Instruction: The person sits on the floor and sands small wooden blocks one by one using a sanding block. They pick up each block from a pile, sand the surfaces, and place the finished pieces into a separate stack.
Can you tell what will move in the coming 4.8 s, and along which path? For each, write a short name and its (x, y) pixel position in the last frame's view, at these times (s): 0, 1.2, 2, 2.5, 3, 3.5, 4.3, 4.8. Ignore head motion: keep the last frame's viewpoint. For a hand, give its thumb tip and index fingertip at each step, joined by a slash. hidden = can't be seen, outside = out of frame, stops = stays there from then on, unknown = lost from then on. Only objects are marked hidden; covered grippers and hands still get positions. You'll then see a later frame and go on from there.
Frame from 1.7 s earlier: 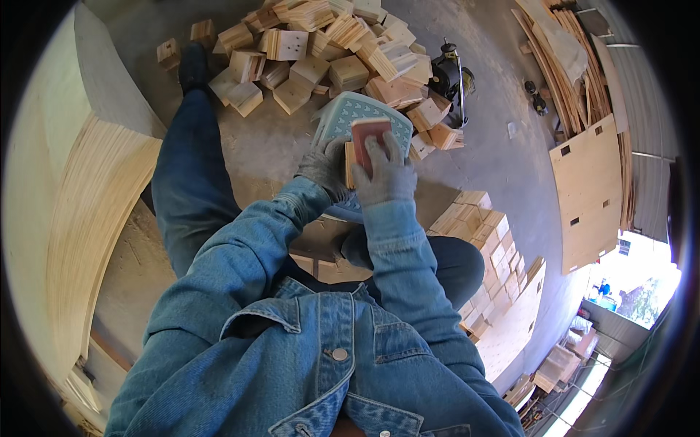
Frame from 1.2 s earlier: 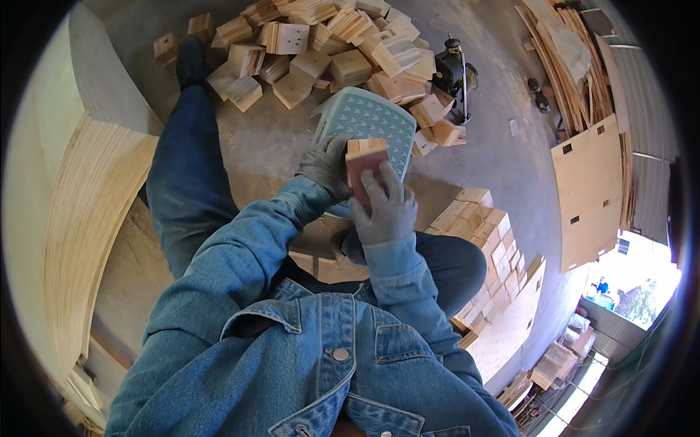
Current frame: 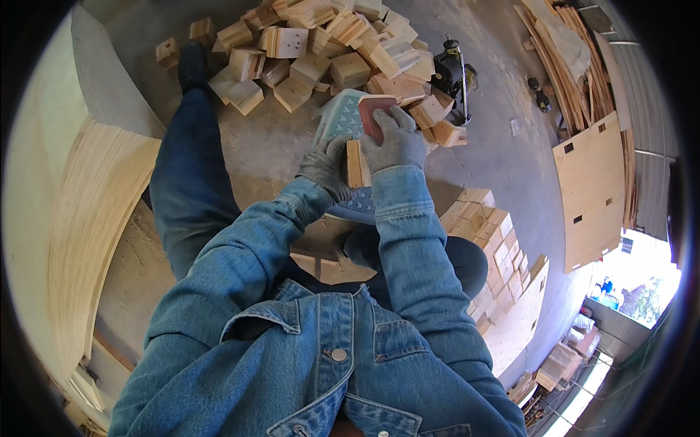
red-brown sanding block: (378, 120) (392, 146) (379, 127) (443, 194) (427, 179) (412, 186) (405, 185) (377, 188)
layered wooden block with square slot: (360, 163) (361, 162) (359, 163) (359, 160) (357, 158) (362, 185) (347, 168) (352, 172)
left hand: (357, 183)/(348, 139) (352, 184)/(347, 136) (355, 181)/(350, 139) (349, 188)/(343, 134) (360, 176)/(344, 126) (350, 202)/(357, 162) (350, 191)/(343, 152) (357, 196)/(349, 155)
right hand: (366, 138)/(377, 113) (377, 164)/(395, 138) (366, 151)/(380, 122) (433, 202)/(453, 187) (413, 197)/(434, 178) (402, 206)/(418, 183) (395, 208)/(410, 182) (366, 219)/(376, 191)

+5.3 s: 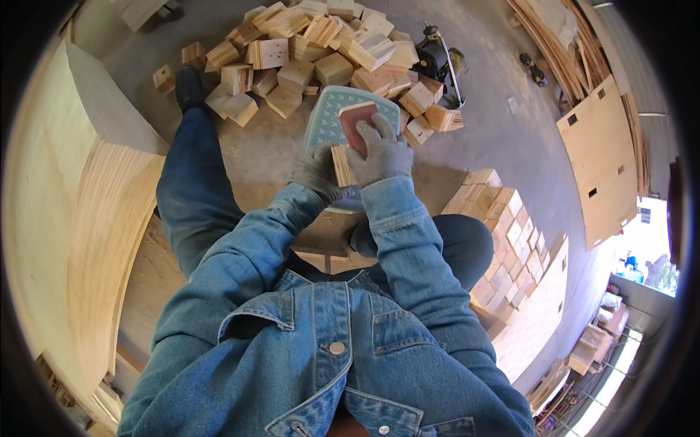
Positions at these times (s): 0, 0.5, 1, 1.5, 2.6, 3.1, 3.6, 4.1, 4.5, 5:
red-brown sanding block: (361, 129) (358, 194) (356, 130) (360, 192) (385, 161) (348, 164) (354, 164) (359, 174) stops
layered wooden block with square slot: (346, 165) (354, 163) (347, 168) (358, 164) (348, 165) (259, 147) (299, 157) (323, 184) (323, 207) (325, 222)
left hand: (352, 180)/(342, 149) (354, 192)/(342, 151) (355, 187)/(346, 150) (356, 190)/(350, 155) (349, 170)/(337, 145) (258, 150)/(247, 146) (289, 176)/(300, 156) (305, 199)/(318, 168) (297, 187)/(330, 176) (292, 188)/(323, 189)
right hand: (352, 154)/(361, 127) (352, 226)/(358, 196) (346, 155)/(355, 126) (352, 224)/(358, 193) (374, 177)/(390, 159) (343, 190)/(355, 164) (336, 188)/(348, 158) (344, 194)/(337, 170) (348, 215)/(336, 172) (349, 244)/(332, 186)

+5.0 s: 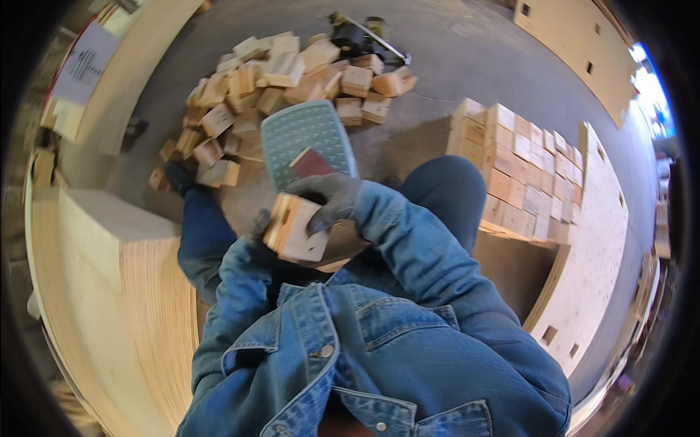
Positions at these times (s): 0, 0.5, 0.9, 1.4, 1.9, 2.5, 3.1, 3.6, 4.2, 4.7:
layered wooden block with square slot: (296, 227) (365, 108) (461, 94) (447, 166) (438, 207) (452, 190) (454, 185) (455, 184) (454, 182) hidden
left hand: (256, 214)/(295, 203) (251, 201)/(265, 203) (259, 203)/(267, 202) (257, 210)/(259, 210) (257, 217)/(262, 218) (248, 218)/(256, 218) (245, 219)/(256, 219) (245, 219)/(254, 218) (252, 212)/(258, 214) (278, 206)/(281, 205)
right hand: (312, 236)/(284, 196) (390, 113)/(374, 111) (484, 109)/(458, 97) (455, 167)/(447, 171) (439, 205)/(431, 213) (456, 193)/(450, 197) (459, 186)/(449, 190) (458, 183)/(446, 191) (407, 234)/(407, 238) (454, 208)/(451, 210)

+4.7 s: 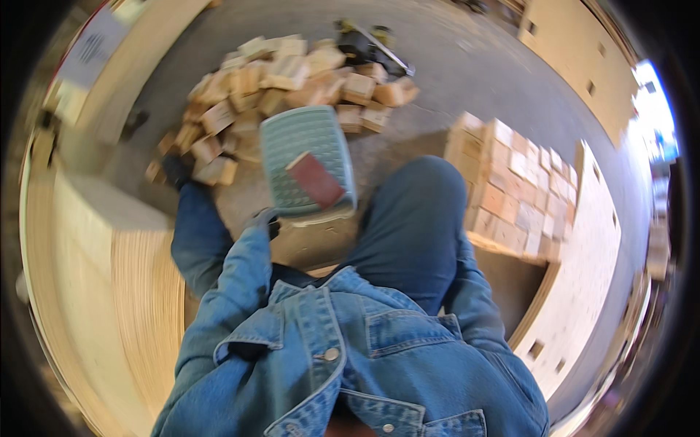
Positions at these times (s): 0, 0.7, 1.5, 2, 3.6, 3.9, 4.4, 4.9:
red-brown sanding block: (315, 180) (315, 180) (313, 180) (308, 179) (311, 164) (306, 170) (310, 175) (309, 175)
pale striped plywood block: (287, 72) (287, 72) (287, 72) (287, 72) (263, 81) (229, 124) (271, 176) (280, 178)
left hand: (270, 208)/(274, 207) (263, 199)/(267, 202) (272, 204)/(270, 200) (266, 207)/(263, 203) (264, 90)/(237, 82) (215, 136)/(215, 133) (258, 188)/(263, 184) (269, 186)/(270, 185)
right hand: (446, 219)/(442, 221) (333, 156)/(335, 129) (312, 196)/(320, 155) (310, 196)/(317, 159) (306, 206)/(313, 169) (307, 198)/(315, 156) (315, 201)/(320, 159) (316, 201)/(319, 157)

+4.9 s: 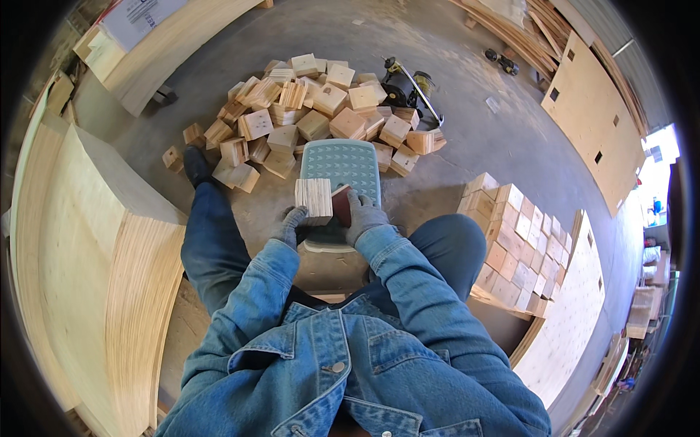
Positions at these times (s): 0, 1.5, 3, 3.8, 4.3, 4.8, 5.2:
red-brown sanding block: (343, 205) (358, 206) (352, 201) (346, 194) (338, 179) (356, 217) (344, 171)
pale striped plywood block: (314, 201) (347, 196) (348, 194) (346, 193) (341, 200) (350, 191) (345, 198)
left hand: (302, 206)/(300, 205) (353, 215)/(337, 180) stops
right hand: (344, 231)/(355, 191) (356, 229)/(358, 200) (348, 225)/(352, 192) (344, 216)/(347, 185) (335, 199)/(338, 170) (350, 241)/(353, 209) (339, 191)/(342, 163)

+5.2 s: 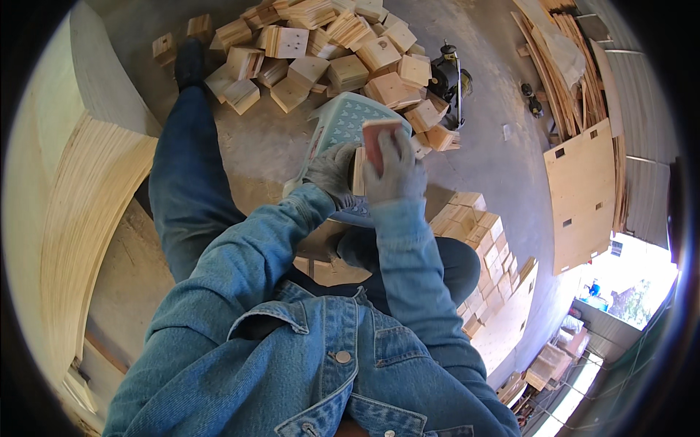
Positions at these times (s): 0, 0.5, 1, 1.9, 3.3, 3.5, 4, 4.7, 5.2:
red-brown sanding block: (383, 147) (390, 203) (391, 127) (392, 131) (398, 186) (391, 181) stops
right hand: (369, 166)/(385, 137) (370, 223)/(389, 195) (375, 143)/(391, 117) (375, 149)/(393, 123) (376, 203)/(398, 177) (368, 203)/(393, 174) stops

